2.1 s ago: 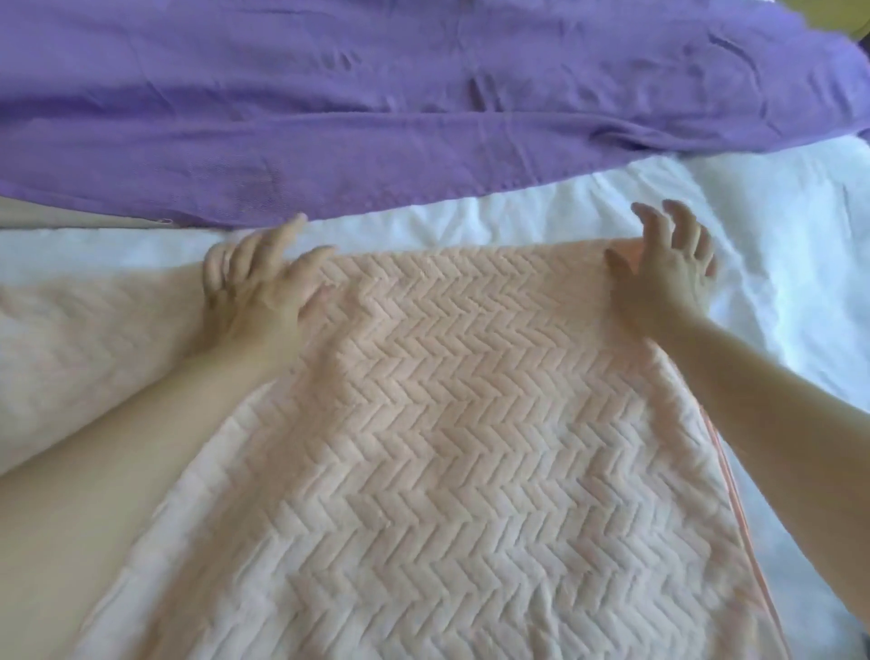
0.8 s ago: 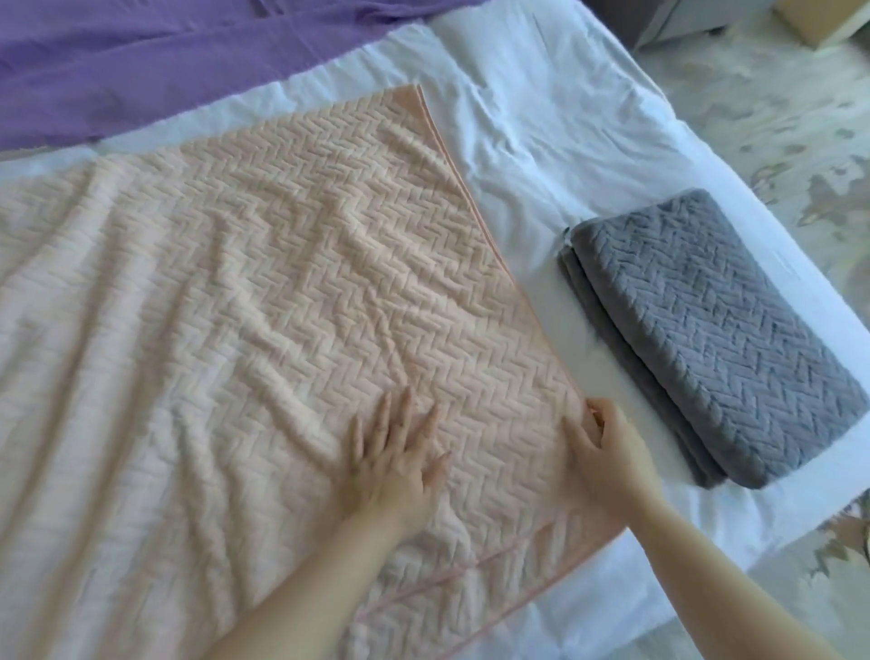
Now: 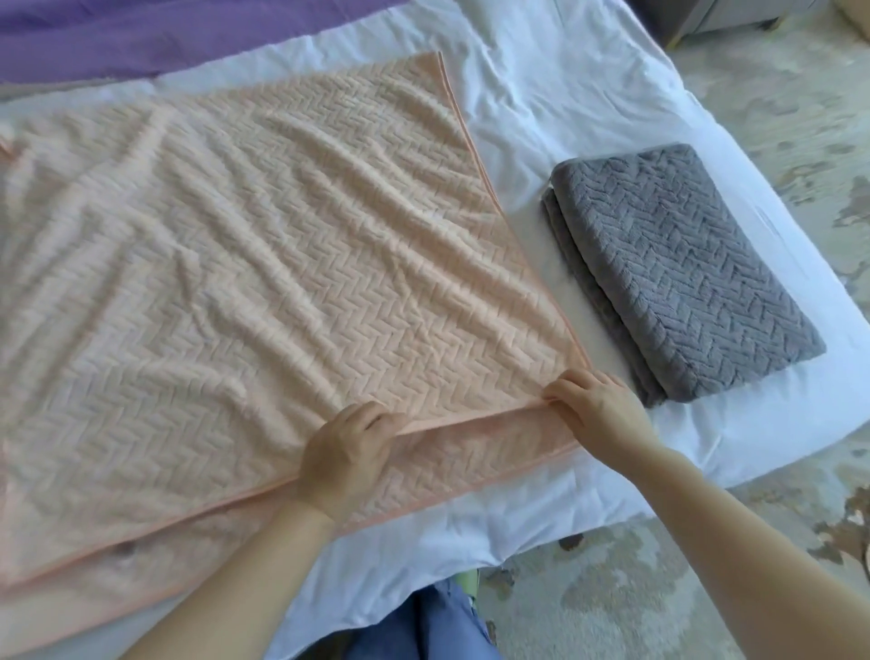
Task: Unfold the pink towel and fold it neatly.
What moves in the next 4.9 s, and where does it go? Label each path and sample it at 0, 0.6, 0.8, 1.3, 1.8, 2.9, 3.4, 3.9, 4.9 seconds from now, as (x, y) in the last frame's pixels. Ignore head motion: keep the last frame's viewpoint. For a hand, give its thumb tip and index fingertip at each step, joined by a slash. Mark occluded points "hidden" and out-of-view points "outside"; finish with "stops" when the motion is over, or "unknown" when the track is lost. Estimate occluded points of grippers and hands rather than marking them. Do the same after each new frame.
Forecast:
pink herringbone towel: (265, 286) (268, 298) (265, 308) (196, 340) (164, 348) (239, 259) (199, 228) (209, 230) (288, 226)
left hand: (384, 438)/(400, 420) (301, 521)/(313, 482) (171, 582)/(157, 540) outside/(16, 599) outside/(3, 579) (15, 261)/(19, 268) outside (112, 161)/(100, 129) (239, 81)/(230, 79)
right hand: (554, 405)/(546, 400) (524, 447)/(517, 430) (397, 474)/(393, 456) (279, 521)/(276, 517) (249, 546)/(248, 509) (160, 281)/(179, 244) (131, 172)/(136, 144) (164, 154)/(164, 127) (431, 41)/(427, 35)

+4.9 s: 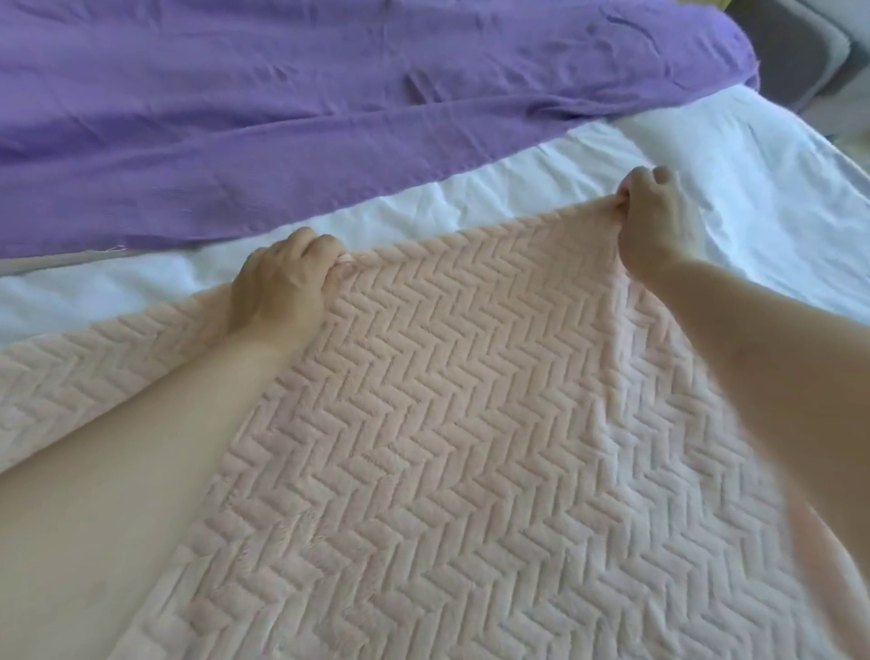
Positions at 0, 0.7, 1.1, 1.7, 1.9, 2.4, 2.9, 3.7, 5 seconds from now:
pink herringbone towel: (408, 504) (419, 534) (381, 633) outside outside outside outside outside outside
left hand: (338, 263)/(322, 257) (345, 363)/(330, 308) (301, 617)/(286, 521) outside outside unknown
right hand: (643, 208)/(631, 196) (616, 346)/(631, 304) (573, 546)/(578, 465) outside outside outside outside outside outside

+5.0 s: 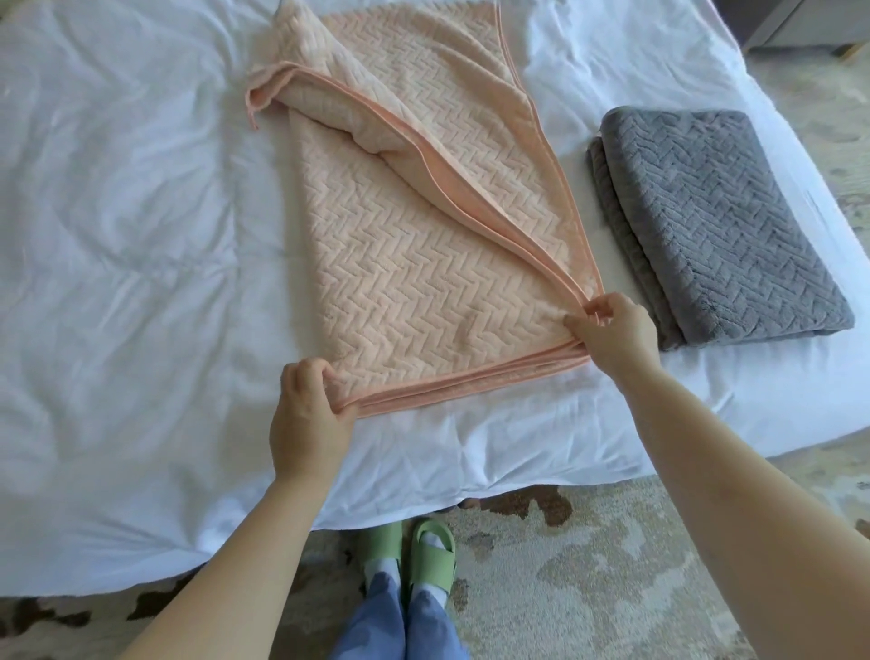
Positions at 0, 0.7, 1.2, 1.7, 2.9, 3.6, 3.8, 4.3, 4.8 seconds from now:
pink herringbone towel: (435, 211) (436, 205) (426, 202) (425, 198) (409, 148) (424, 115) (419, 134) (415, 127) (409, 121)
left hand: (348, 410)/(329, 379) (333, 412)/(340, 371) (367, 380)/(359, 365) (354, 242)/(341, 221) (285, 13)/(280, 9) outside (311, 16)/(300, 32) (293, 2)/(286, 8) (370, 83)/(364, 77)
right hand: (569, 313)/(584, 308) (597, 295)/(607, 307) (558, 297)/(577, 262) (534, 210)/(534, 209) (433, 9)/(456, 18) outside outside/(485, 2) outside (497, 80)/(511, 81)

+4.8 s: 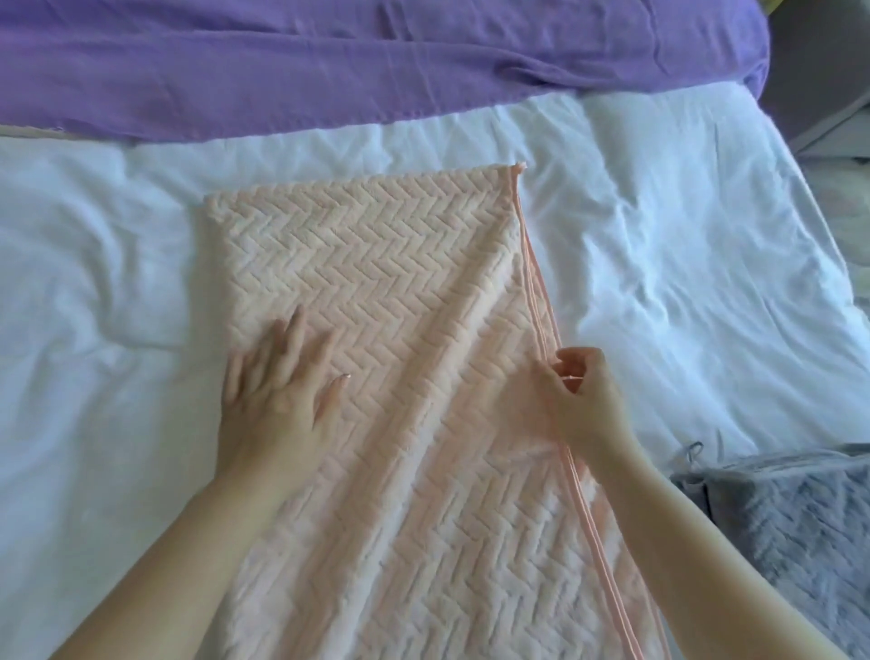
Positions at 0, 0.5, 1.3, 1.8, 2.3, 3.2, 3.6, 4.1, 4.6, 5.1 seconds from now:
pink herringbone towel: (401, 429) (421, 474) (453, 583) outside outside (474, 653) (431, 452) (428, 461) (435, 480) (435, 500)
left hand: (340, 382)/(332, 338) (352, 449)/(345, 393) outside outside outside outside (223, 466)/(218, 483) (428, 551)/(426, 469) outside/(327, 536) outside/(311, 626)
right hand: (540, 357)/(559, 352) (585, 409)/(589, 420) outside outside outside (717, 610)/(704, 606) (593, 391)/(585, 392) (486, 473)/(479, 421) (575, 562)/(570, 449) (622, 622)/(591, 564)

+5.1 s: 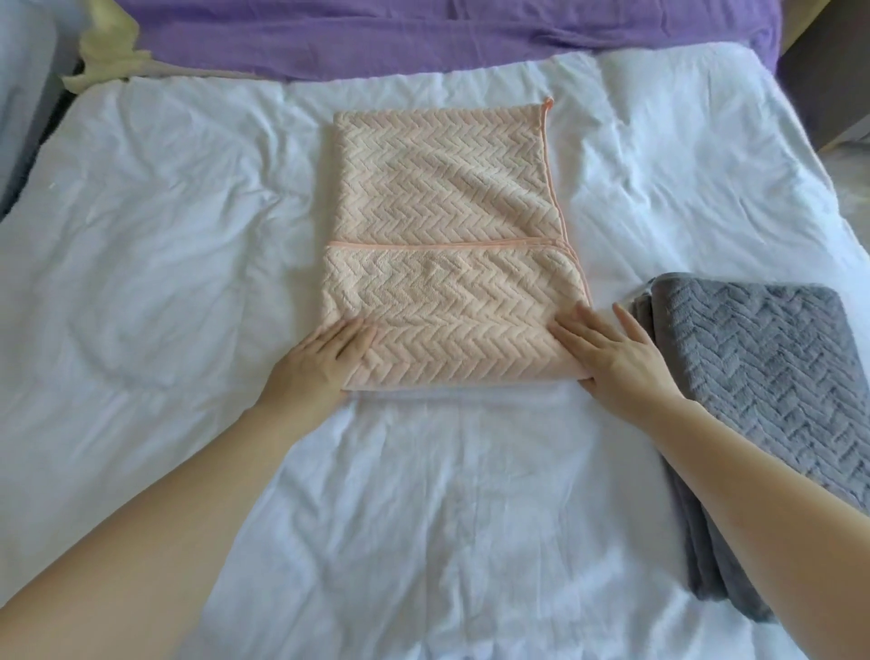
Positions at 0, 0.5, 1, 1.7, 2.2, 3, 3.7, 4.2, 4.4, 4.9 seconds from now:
pink herringbone towel: (449, 252) (464, 343) (461, 332) (465, 324) (463, 319) (458, 333) (450, 347) (476, 377) (465, 380) (542, 364)
left hand: (347, 377)/(369, 321) (278, 423)/(300, 392) (350, 311)/(355, 320) (335, 283)/(326, 301) (439, 290)/(433, 240) (437, 306)/(426, 255) (341, 323)/(301, 322) (419, 298)/(394, 270) (430, 286)/(421, 291) (479, 273)/(478, 286)
right hand: (573, 369)/(553, 321) (670, 420)/(652, 404) (577, 324)/(573, 325) (589, 284)/(591, 312) (488, 288)/(505, 239) (490, 298)/(513, 253) (563, 306)/(602, 278) (540, 386)/(583, 382) (492, 392)/(574, 395) (645, 344)/(709, 317)

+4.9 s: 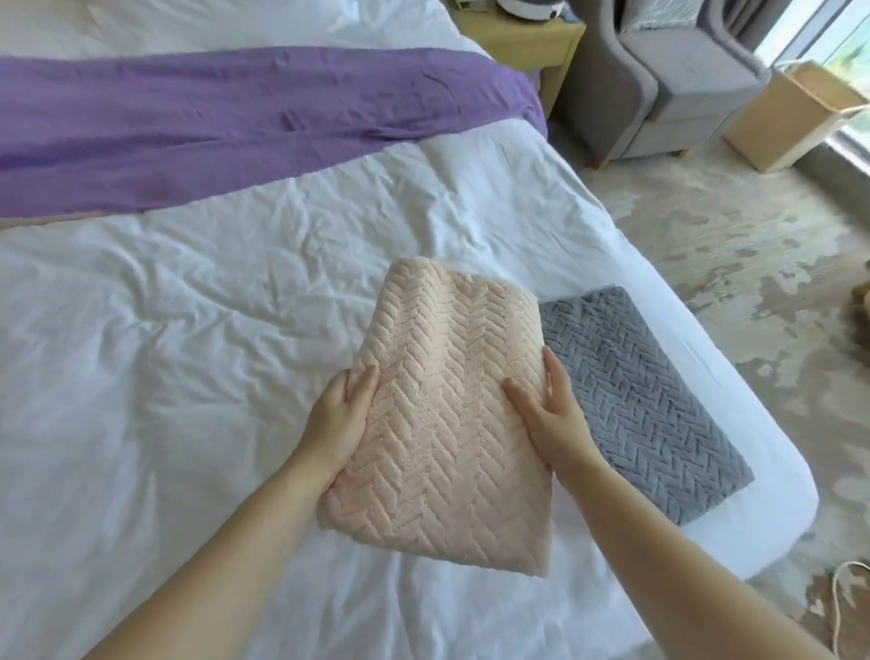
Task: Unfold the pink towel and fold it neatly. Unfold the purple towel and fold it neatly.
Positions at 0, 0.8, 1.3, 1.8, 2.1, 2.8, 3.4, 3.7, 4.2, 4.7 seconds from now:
pink herringbone towel: (446, 408) (614, 387) (615, 380) (635, 385) (605, 395) (615, 416) (608, 410) stops
left hand: (373, 361)/(375, 367) (634, 406)/(586, 430) (650, 443)/(594, 445) (669, 400)/(609, 356) (637, 393)/(594, 352) (584, 325)/(551, 293) (508, 345)/(469, 325) (400, 356)/(377, 336) (283, 285)/(257, 260) (283, 290)/(265, 267)
right hand: (505, 378)/(542, 341) (704, 361)/(676, 345) (715, 385)/(693, 376) (710, 370)/(698, 326) (643, 381)/(637, 335) (597, 306)/(588, 276) (650, 304)/(641, 289) (553, 287)/(543, 287) (378, 249)/(373, 242) (313, 189)/(310, 161)

